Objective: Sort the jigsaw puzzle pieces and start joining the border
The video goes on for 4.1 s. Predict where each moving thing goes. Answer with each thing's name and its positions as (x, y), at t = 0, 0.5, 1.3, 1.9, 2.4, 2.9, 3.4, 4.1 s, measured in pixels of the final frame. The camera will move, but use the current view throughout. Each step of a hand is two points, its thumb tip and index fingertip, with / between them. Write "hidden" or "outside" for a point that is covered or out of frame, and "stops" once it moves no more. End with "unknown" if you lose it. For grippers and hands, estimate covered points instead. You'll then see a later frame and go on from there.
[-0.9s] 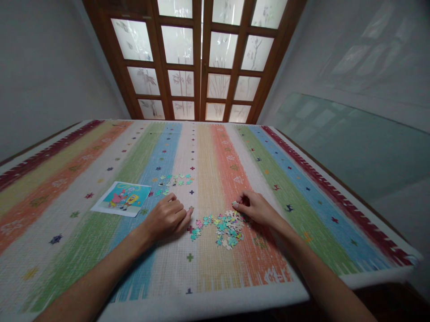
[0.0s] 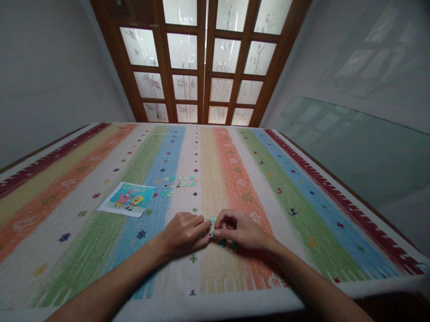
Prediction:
turquoise jigsaw piece: (212, 233) (214, 230) (187, 207) (170, 193) stops
pale green jigsaw piece: hidden hidden hidden hidden hidden (244, 217) (229, 213) (215, 229)
left hand: (212, 230)/(208, 232) (215, 235)/(218, 228) (185, 200)/(175, 204) (189, 207)/(179, 205) (192, 206)/(185, 212) (191, 204)/(190, 205) (199, 214)/(201, 211) (211, 233)/(212, 236)
right hand: (212, 235)/(218, 233) (213, 234)/(219, 226) (217, 224)/(222, 226) (222, 219)/(226, 222) (239, 203)/(241, 204) (243, 222)/(244, 220) (231, 213)/(233, 215) (217, 232)/(217, 233)

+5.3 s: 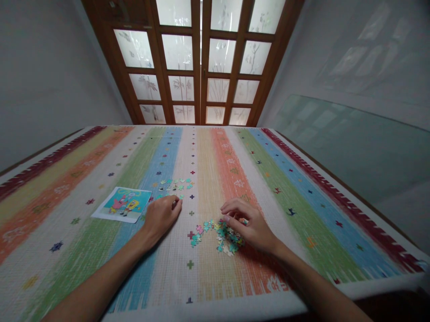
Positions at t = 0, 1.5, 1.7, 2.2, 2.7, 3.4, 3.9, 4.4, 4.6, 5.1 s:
aqua jigsaw piece: hidden (247, 222) (247, 220) (247, 217) (214, 225) (189, 207) (190, 204) (189, 198) (190, 197) (188, 195)
left hand: (179, 202)/(178, 206) (186, 205)/(186, 199) (186, 207)/(188, 203) (187, 208)/(188, 203) (208, 236)/(211, 230) (182, 210)/(186, 209) (186, 218)/(188, 218) (184, 216)/(189, 206) (184, 215)/(190, 203) (185, 213)/(190, 200)
right hand: (224, 217)/(223, 217) (250, 225)/(241, 224) (249, 224)/(245, 224) (248, 219)/(250, 219) (220, 225)/(217, 225) (221, 218)/(222, 222) (225, 216)/(226, 222) (226, 218)/(226, 223) (227, 218)/(227, 223) (230, 216)/(230, 220)

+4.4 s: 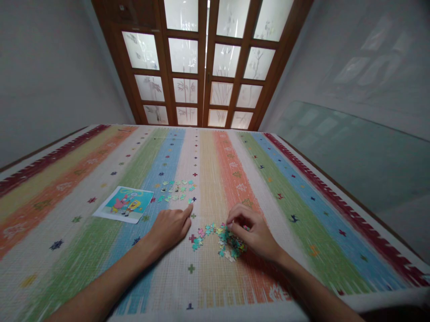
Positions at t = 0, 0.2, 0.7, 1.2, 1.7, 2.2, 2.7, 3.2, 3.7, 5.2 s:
teal jigsaw piece: hidden hidden hidden hidden (251, 232) (244, 224) (242, 216) (230, 233) (219, 234) hidden
left hand: (185, 218)/(190, 208) (186, 217)/(191, 205) (186, 215)/(191, 202) (190, 219)/(196, 209) (199, 229)/(197, 231) (201, 235)/(200, 236) (202, 234)/(201, 235) (203, 234)/(200, 236) (211, 240)/(217, 229) (162, 209)/(152, 214)
right hand: (229, 222)/(229, 227) (230, 223)/(230, 228) (233, 220)/(233, 225) (249, 211)/(245, 213) (255, 236)/(255, 232) (245, 226)/(248, 226) (248, 217)/(243, 220) (230, 239)/(225, 235) (221, 247)/(222, 229) (228, 243)/(219, 230)

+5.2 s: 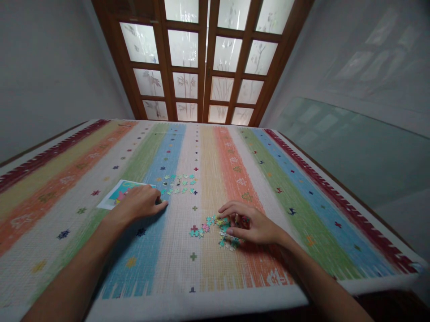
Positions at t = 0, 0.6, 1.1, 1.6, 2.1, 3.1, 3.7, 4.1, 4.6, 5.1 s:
turquoise patterned jigsaw piece: hidden hidden hidden hidden (239, 213) (247, 204) (249, 201) (245, 201) (250, 208) (217, 228)
left hand: (164, 202)/(154, 206) (163, 200)/(154, 203) (193, 226)/(187, 230) (185, 237)/(189, 236) (190, 237)/(190, 238) (193, 236)/(190, 237) (193, 235)/(190, 237) (193, 235)/(190, 237) (194, 235)/(190, 238) (216, 236)/(209, 238)
right hand: (228, 233)/(220, 221) (230, 215)/(230, 213) (239, 230)/(235, 227) (247, 221)/(238, 221) (241, 212)/(238, 213) (249, 203)/(242, 202) (251, 202)/(247, 205) (250, 207)/(243, 203) (249, 209)/(253, 208) (216, 239)/(222, 224)

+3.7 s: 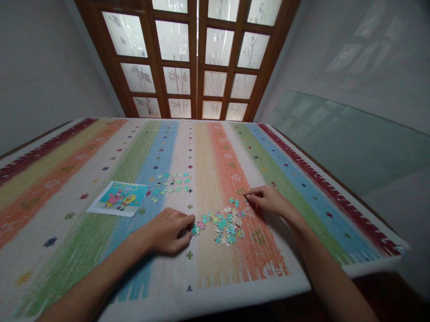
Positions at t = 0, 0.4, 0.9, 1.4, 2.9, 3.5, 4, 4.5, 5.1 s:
turquoise patterned jigsaw piece: (245, 196) (241, 196) (246, 203) (213, 225) hidden hidden hidden hidden (162, 198)
pale-backed jigsaw piece: hidden hidden hidden hidden (227, 210) (227, 210) (226, 209) (232, 202) (232, 200)
left hand: (189, 234)/(186, 236) (189, 234)/(186, 236) (190, 233)/(186, 236) (211, 233)/(205, 236) (160, 205)/(163, 200) (161, 203)/(160, 201) (160, 204)/(151, 207) (161, 204)/(152, 207) (190, 223)/(178, 232)
right hand: (247, 197)/(242, 200) (245, 202)/(238, 199) (244, 204)/(248, 203) (211, 237)/(218, 221) (233, 196)/(237, 200) (232, 211)/(227, 211) (229, 209)/(231, 212) (239, 214)/(231, 214) (247, 207)/(241, 212)

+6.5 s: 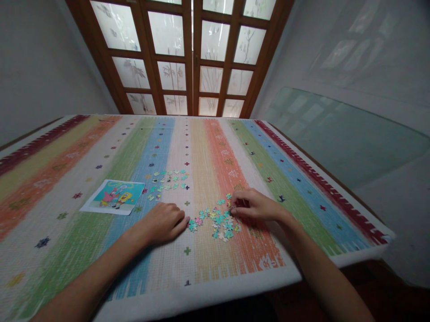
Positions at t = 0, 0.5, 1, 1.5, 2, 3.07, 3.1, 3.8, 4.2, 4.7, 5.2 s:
small turquoise jigsaw piece: (230, 211) (234, 194) (238, 193) stops
right hand: (231, 212)/(234, 213) (234, 194)/(235, 196) (245, 198)/(240, 202) (242, 200)/(243, 200) (237, 212)/(234, 210) (232, 215)/(225, 212) (232, 216)/(224, 214) (231, 218)/(225, 218) (230, 210)/(227, 213) (233, 215)/(228, 215) (235, 218)/(232, 216)

